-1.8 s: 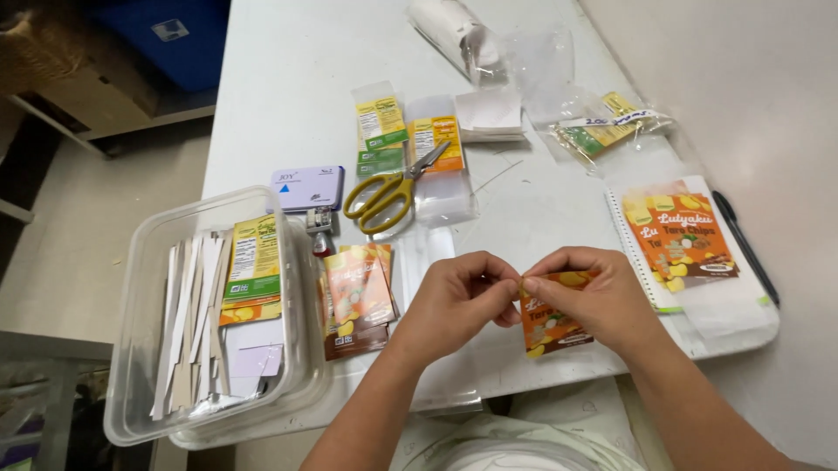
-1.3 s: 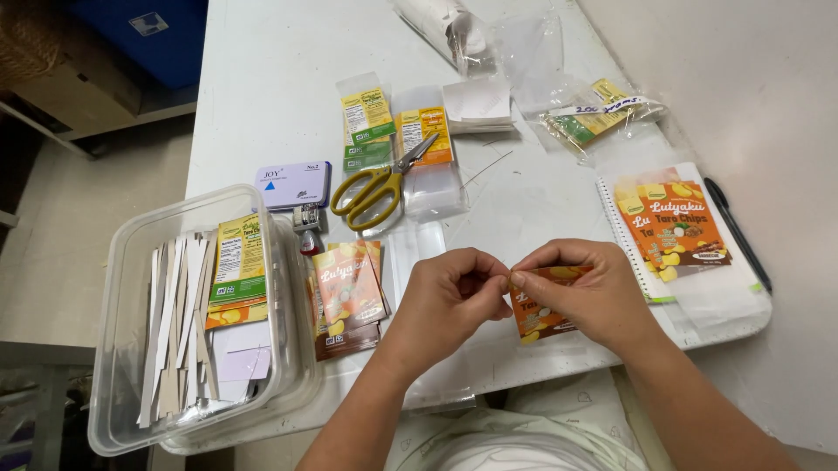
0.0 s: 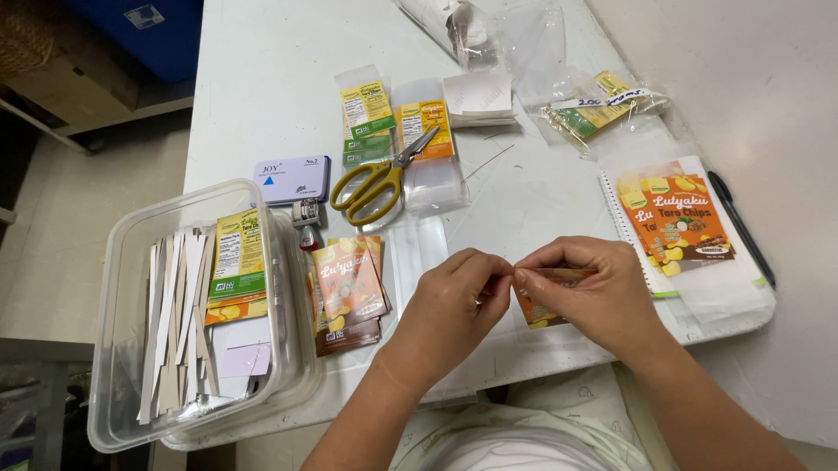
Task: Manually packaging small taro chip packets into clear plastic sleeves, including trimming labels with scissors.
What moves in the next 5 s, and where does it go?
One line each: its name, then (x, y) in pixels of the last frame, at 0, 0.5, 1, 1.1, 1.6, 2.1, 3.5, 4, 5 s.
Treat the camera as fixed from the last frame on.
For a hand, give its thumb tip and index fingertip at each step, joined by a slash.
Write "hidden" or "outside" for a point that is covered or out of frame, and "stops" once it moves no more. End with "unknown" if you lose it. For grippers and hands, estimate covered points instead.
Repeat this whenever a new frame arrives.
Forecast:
orange taro chips label: (550, 300) (550, 300) (554, 307) (554, 307) (553, 305) (550, 304) (557, 309) (557, 309) (502, 240)
left hand: (504, 282)/(507, 272) (505, 279)/(506, 277) (507, 282)/(514, 289) (507, 282)/(514, 289) (510, 283)/(513, 284) (505, 281)/(509, 281) (505, 296)/(511, 300) (508, 293)/(513, 297) (544, 286)/(535, 274)
right hand: (520, 277)/(518, 273) (519, 281)/(521, 273) (517, 287)/(517, 278) (517, 287)/(518, 278) (517, 286)/(517, 277) (520, 282)/(520, 276) (522, 298)/(521, 291) (522, 296)/(521, 288) (547, 279)/(549, 236)

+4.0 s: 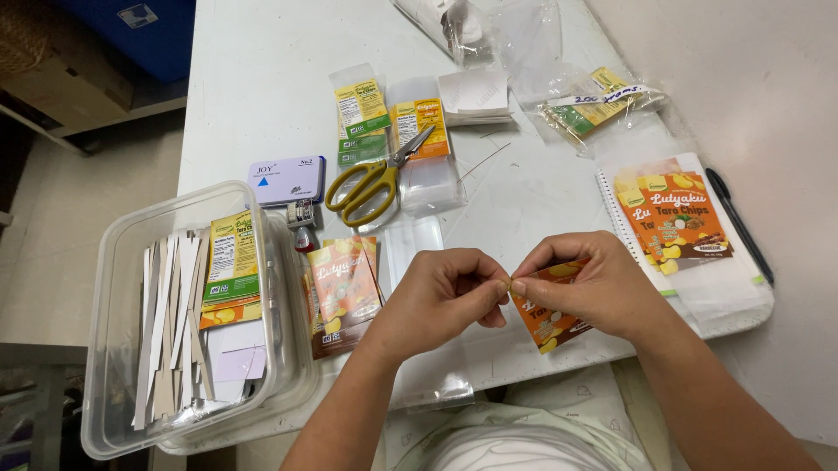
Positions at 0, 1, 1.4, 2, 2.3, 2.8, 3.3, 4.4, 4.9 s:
orange taro chips label: (554, 307) (497, 239) (541, 251) (567, 231) (556, 237) (557, 219) (542, 243) (530, 252) (530, 251)
white backing paper: hidden (491, 234) (529, 231) (521, 224) (520, 228) (532, 217) hidden hidden hidden
left hand: (504, 292)/(509, 296) (540, 286)/(531, 274) (508, 272)/(511, 275) (495, 236)/(492, 247) (498, 248)/(486, 221) (489, 234)/(507, 212) (520, 238)/(515, 240) (508, 269)/(511, 249) (508, 269)/(512, 249)
right hand: (518, 295)/(517, 287) (544, 277)/(545, 234) (562, 260)/(566, 242) (577, 256)/(575, 243) (567, 264)/(561, 247) (558, 259)/(571, 222) (543, 232)/(539, 241) (546, 267)/(549, 249) (546, 267)/(550, 247)

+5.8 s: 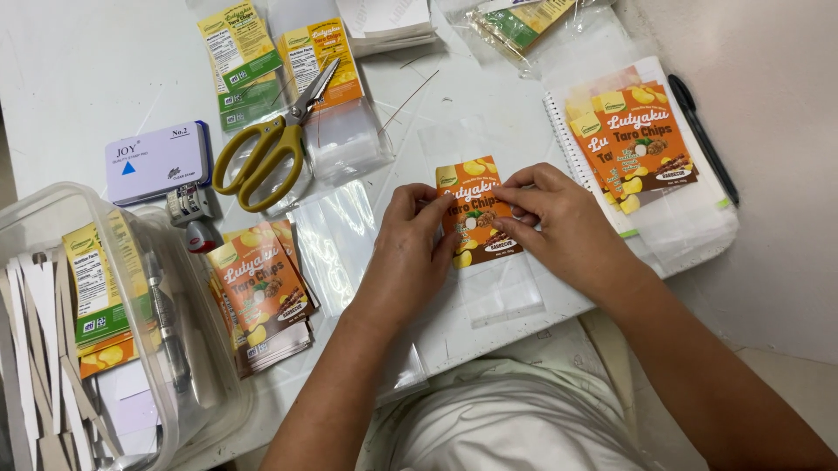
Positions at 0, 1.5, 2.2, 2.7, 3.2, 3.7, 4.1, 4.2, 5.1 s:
orange taro chips label: (479, 212) (468, 183) (463, 206) (474, 212) (471, 214) (518, 157) (618, 134) (620, 135) (633, 135)
white backing paper: hidden (483, 215) (484, 260) outside outside stops
clear plastic sleeve: (483, 226) (483, 226) (483, 226) (483, 226) (487, 230) (536, 177) (628, 160) (630, 160) (642, 153)
orange taro chips label: (261, 281) (261, 281) (261, 281) (261, 281) (261, 281) (261, 281) (261, 281) (258, 286) (257, 307)
clear plastic sleeve: (351, 275) (351, 275) (351, 275) (351, 275) (351, 275) (351, 275) (351, 275) (351, 275) (356, 302)
left hand: (455, 234)/(451, 197) (451, 237)/(460, 212) (424, 282)/(434, 277) outside (371, 113)/(360, 71) (279, 263)/(262, 224) (276, 325)/(249, 287) (304, 336)/(257, 294) (275, 353)/(271, 334)
right hand: (500, 220)/(497, 191) (450, 201)/(460, 183) (463, 256)/(434, 188) (464, 239)/(467, 112) (466, 242)/(453, 112) (544, 152)/(520, 89) (594, 176)/(621, 109) (597, 169)/(621, 111) (374, 406)/(349, 369)

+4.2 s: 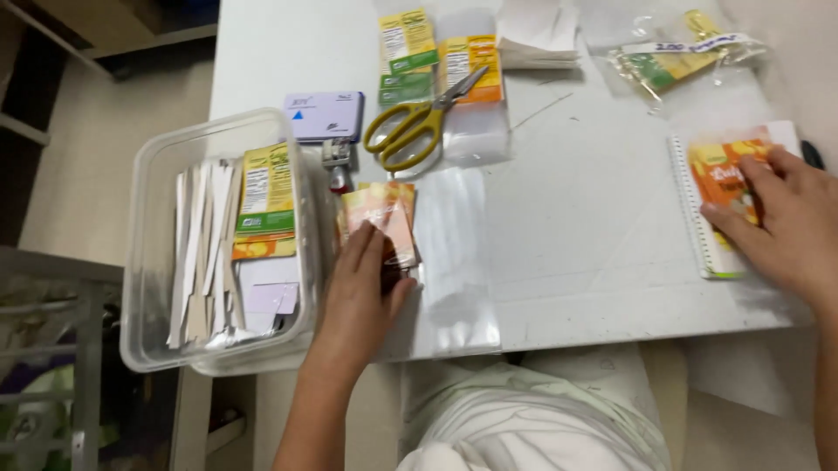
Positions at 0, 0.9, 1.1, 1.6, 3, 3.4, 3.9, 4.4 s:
orange taro chips label: (382, 228) (368, 245) (354, 246) (419, 243) (574, 254) (588, 238) (594, 238) (611, 182)
clear plastic sleeve: (457, 259) (453, 266) (451, 262) (588, 253) (584, 242) stops
yellow-handled scissors: (423, 122) (423, 122) (423, 122) (423, 122) (423, 122) (423, 122) (423, 122) (437, 109)
left hand: (406, 280)/(382, 232) (385, 283)/(388, 265) (350, 286)/(366, 251) (408, 304)/(427, 270) (543, 322)/(568, 289) (511, 219)/(523, 193) (561, 201)/(557, 199) (437, 126)/(435, 105)
right hand: (709, 207)/(745, 161) (459, 350)/(444, 313) (467, 329)/(449, 314) (599, 308)/(571, 285) (594, 297)/(569, 255) (598, 243)/(567, 234) (570, 260)/(567, 232) (560, 208)/(576, 191)

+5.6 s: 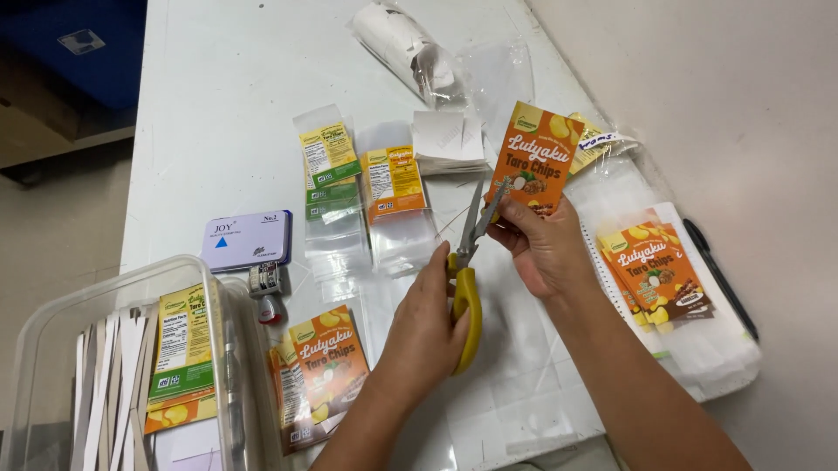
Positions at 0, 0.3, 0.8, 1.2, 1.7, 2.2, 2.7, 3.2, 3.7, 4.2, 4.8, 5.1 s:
orange taro chips label: (533, 162) (531, 165) (531, 166) (530, 167) (531, 169) (534, 169) (522, 175) (520, 177) (519, 177) (508, 185) (495, 192) (495, 192)
yellow-handled scissors: (462, 271) (462, 270) (463, 270) (463, 269) (460, 269) (461, 268) (459, 265) (458, 264) (458, 261) (454, 256) (450, 251) (450, 251)
left hand: (471, 309)/(445, 243) (468, 310)/(446, 246) (466, 311)/(448, 247) (466, 311)/(448, 247) (461, 309)/(447, 250) (463, 309)/(452, 253) (465, 303)/(455, 250) (464, 303)/(452, 249) (469, 299)/(450, 251) (467, 293)/(445, 246) (464, 284)/(439, 240) (465, 282)/(439, 240)
right hand: (498, 197)/(507, 182) (495, 204)/(506, 186) (495, 203)/(504, 187) (496, 204)/(504, 187) (494, 204)/(502, 189) (493, 203)/(505, 186) (483, 212)/(495, 193) (481, 214)/(491, 194) (476, 209)/(494, 193) (463, 217)/(480, 197) (452, 224)/(468, 207) (451, 222)/(466, 207)

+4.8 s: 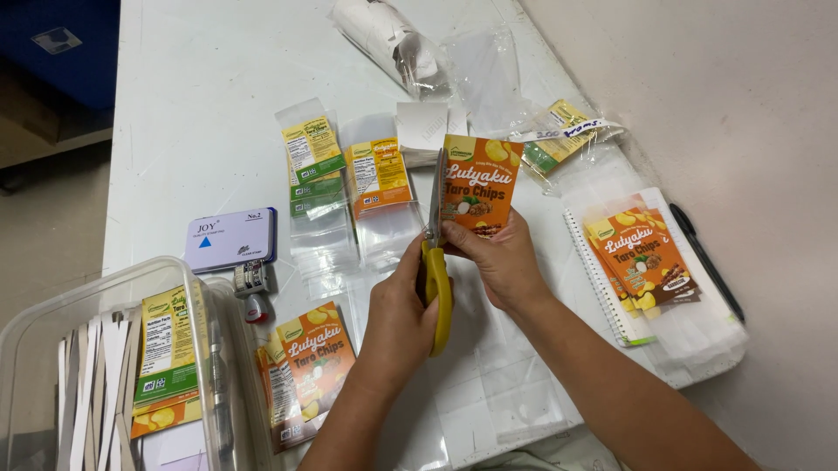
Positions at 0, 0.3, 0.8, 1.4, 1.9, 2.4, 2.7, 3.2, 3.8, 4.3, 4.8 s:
orange taro chips label: (478, 188) (477, 188) (470, 195) (471, 195) (516, 173) (506, 177) (452, 226) (498, 350) (504, 385) stops
yellow-handled scissors: (433, 250) (433, 250) (431, 244) (432, 239) (440, 232) (347, 210) (318, 222) (310, 253) stops
left hand: (448, 284)/(422, 240) (450, 282)/(423, 239) (453, 276)/(422, 230) (453, 271)/(421, 229) (464, 258)/(464, 248) (355, 228)/(335, 208) (359, 207)/(359, 204) (458, 322)/(464, 307) (448, 365)/(459, 361) (451, 367)/(460, 362) (454, 374)/(453, 370)
right hand: (434, 222)/(451, 204) (433, 221)/(449, 204) (428, 226)/(443, 207) (430, 224)/(444, 206) (478, 192)/(497, 185) (495, 177)/(497, 182) (438, 239)/(446, 224) (475, 306)/(487, 298) (462, 361)/(465, 340) (465, 357)/(470, 342) (468, 359)/(471, 346)

